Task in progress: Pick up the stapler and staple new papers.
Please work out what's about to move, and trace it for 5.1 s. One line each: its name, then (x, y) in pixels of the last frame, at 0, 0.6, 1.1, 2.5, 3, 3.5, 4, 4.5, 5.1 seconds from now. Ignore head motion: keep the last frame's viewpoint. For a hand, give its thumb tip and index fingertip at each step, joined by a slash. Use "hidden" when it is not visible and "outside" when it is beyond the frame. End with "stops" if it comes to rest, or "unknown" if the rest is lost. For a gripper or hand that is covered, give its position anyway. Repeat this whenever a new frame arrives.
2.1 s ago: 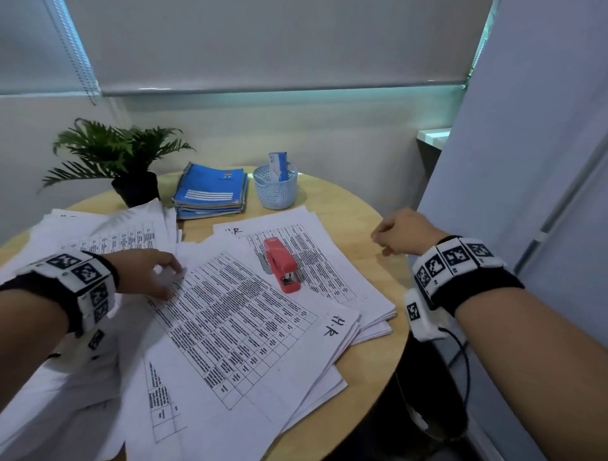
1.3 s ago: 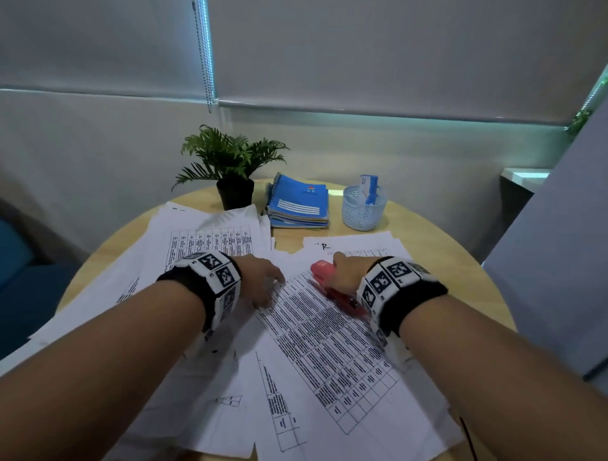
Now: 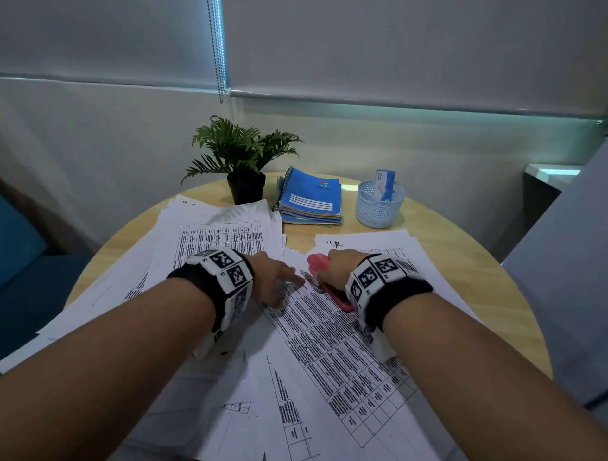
red stapler: (330, 281) (354, 286) (405, 278) stops
set of printed sheets marked H.R: (340, 359) (340, 359) (340, 359) (311, 335) (311, 335) (322, 343) (329, 346) stops
left hand: (286, 299)/(310, 278) (285, 301)/(299, 278) (278, 294)/(268, 261) (294, 232)/(276, 243) (290, 235)/(270, 246) (267, 287)/(282, 244) (259, 291)/(278, 269) stops
right hand: (319, 268)/(325, 262) (343, 278)/(349, 273) (373, 248)/(389, 234) (310, 244)/(307, 250) (307, 241)/(305, 244) (346, 244)/(344, 238) (492, 259)/(483, 258) (586, 335)/(576, 335) (591, 324)/(563, 316)

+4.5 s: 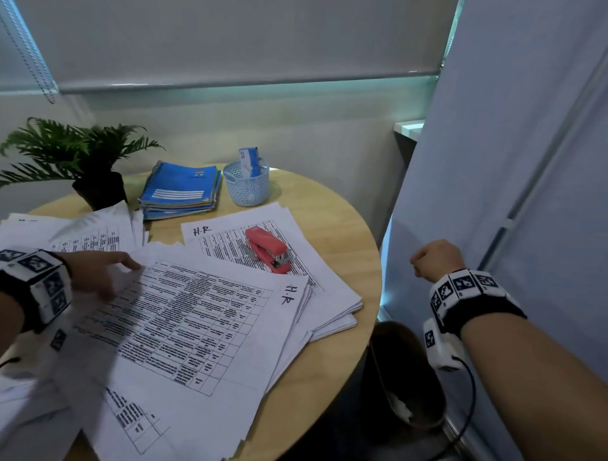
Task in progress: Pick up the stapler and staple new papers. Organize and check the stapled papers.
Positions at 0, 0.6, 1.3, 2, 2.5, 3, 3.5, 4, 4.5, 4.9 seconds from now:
set of printed sheets marked H.R: (176, 328) (176, 328) (114, 296) (61, 149) (63, 173) outside (25, 191) (58, 213) (85, 210) (53, 205)
left hand: (107, 297)/(134, 269) (109, 297)/(136, 267) (72, 195)/(90, 184) (21, 127)/(15, 114) (24, 167)/outside outside outside outside outside outside
right hand: (419, 258)/(416, 259) (416, 247)/(402, 247) (210, 211)/(228, 185) (153, 110)/(174, 101) (170, 153)/(187, 144) (167, 118)/(200, 34) (179, 154)/(180, 151) (192, 176)/(204, 164) (205, 174)/(219, 162) (191, 165)/(196, 148)

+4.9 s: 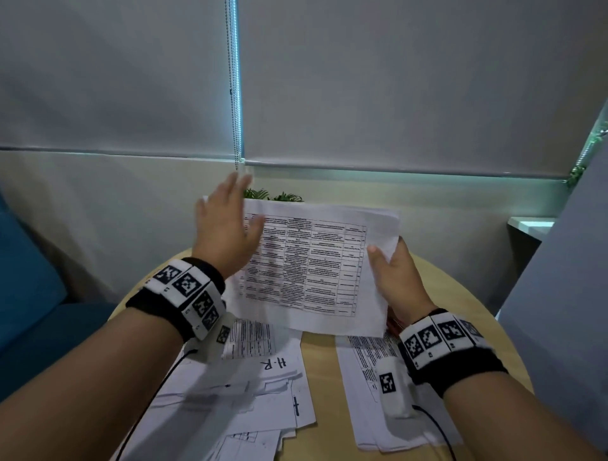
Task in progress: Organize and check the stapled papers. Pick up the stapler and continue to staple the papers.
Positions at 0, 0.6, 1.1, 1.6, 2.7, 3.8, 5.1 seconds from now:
red stapler: hidden hidden (398, 326) (403, 260) (402, 244) (427, 241) (431, 344)
set of printed sheets marked H.R: (304, 266) (289, 290) (275, 294) (279, 293) (280, 294) (288, 280) (379, 325)
left hand: (262, 211)/(245, 172) (322, 236)/(339, 224) (315, 238)/(326, 231) (315, 239)/(326, 232) (333, 239)/(347, 233) (293, 213)/(298, 213) (232, 312)/(227, 302)
right hand: (371, 244)/(373, 230) (360, 262)/(361, 251) (379, 326)/(394, 312) (389, 252)/(394, 247) (421, 209)/(410, 217) (436, 208)/(434, 217) (402, 307)/(413, 323)

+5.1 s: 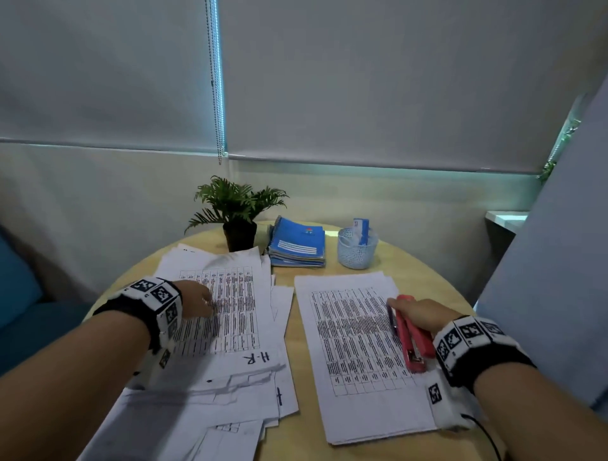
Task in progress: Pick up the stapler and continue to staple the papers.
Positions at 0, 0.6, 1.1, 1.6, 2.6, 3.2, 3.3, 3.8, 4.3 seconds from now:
red stapler: (411, 333) (291, 315) (289, 314) (292, 314) (370, 278) (347, 320) (333, 333) (302, 345) (288, 329)
set of printed sheets marked H.R: (217, 314) (217, 314) (217, 314) (214, 318) (289, 286) (311, 378) (314, 388) stops
left hand: (216, 306)/(211, 296) (211, 308)/(213, 306) (196, 281)/(190, 274) (194, 253)/(188, 248) (243, 194)/(247, 189) (243, 314)/(247, 288) (249, 327)/(251, 287) (251, 329)/(255, 319) (254, 335)/(268, 312)
right hand: (383, 298)/(395, 313) (275, 293)/(293, 308) (277, 303)/(296, 306) (275, 299)/(299, 310) (353, 231)/(342, 251) (315, 281)/(333, 309) (300, 295)/(321, 321) (290, 336)/(306, 328) (285, 320)/(286, 310)

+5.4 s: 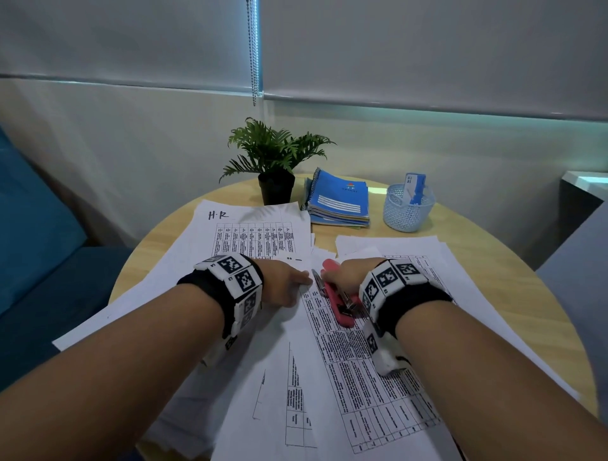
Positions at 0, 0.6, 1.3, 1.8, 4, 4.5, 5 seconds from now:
red stapler: (338, 293) (425, 300) (431, 296) (435, 294) (435, 294) (435, 294) (416, 291)
set of printed sheets marked H.R: (359, 363) (359, 363) (361, 356) (330, 343) (365, 347) stops
left hand: (296, 293)/(312, 278) (298, 267)/(298, 257) (299, 261)/(300, 235) (295, 254)/(300, 232) unknown
right hand: (334, 285)/(344, 288) (410, 290)/(419, 287) (329, 265)/(337, 275) (313, 264)/(318, 269) unknown

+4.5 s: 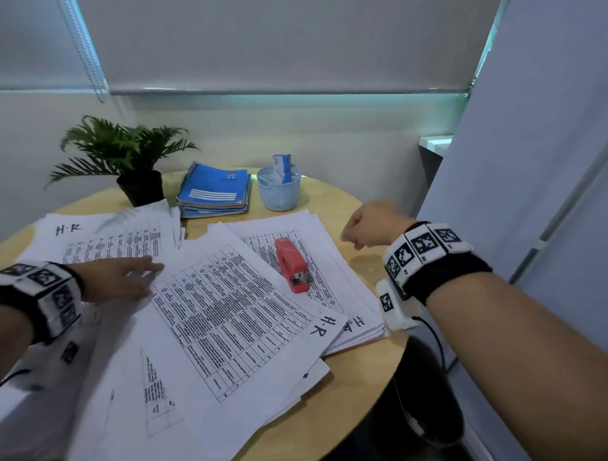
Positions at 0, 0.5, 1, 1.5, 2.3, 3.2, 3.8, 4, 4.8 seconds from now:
red stapler: (292, 264) (275, 263) (218, 246) (215, 261) (206, 259) (253, 256) (235, 245) (226, 239) (226, 239)
set of printed sheets marked H.R: (226, 321) (226, 321) (226, 321) (226, 321) (226, 321) (226, 321) (204, 316) (191, 306) (181, 305)
left hand: (152, 291)/(163, 265) (157, 284)/(166, 265) (165, 282)/(187, 263) (187, 290)/(202, 260) (192, 287)/(205, 255) (183, 279)/(176, 249) (166, 250)/(167, 234) (160, 244)/(165, 230) (179, 219)/(167, 235)
right hand: (343, 234)/(348, 238) (265, 253)/(283, 246) (210, 237)/(234, 222) (223, 264)/(230, 241) (211, 252)/(221, 246) (265, 253)/(275, 251) (214, 238)/(222, 246) (204, 231)/(215, 242) (189, 225)/(192, 230)

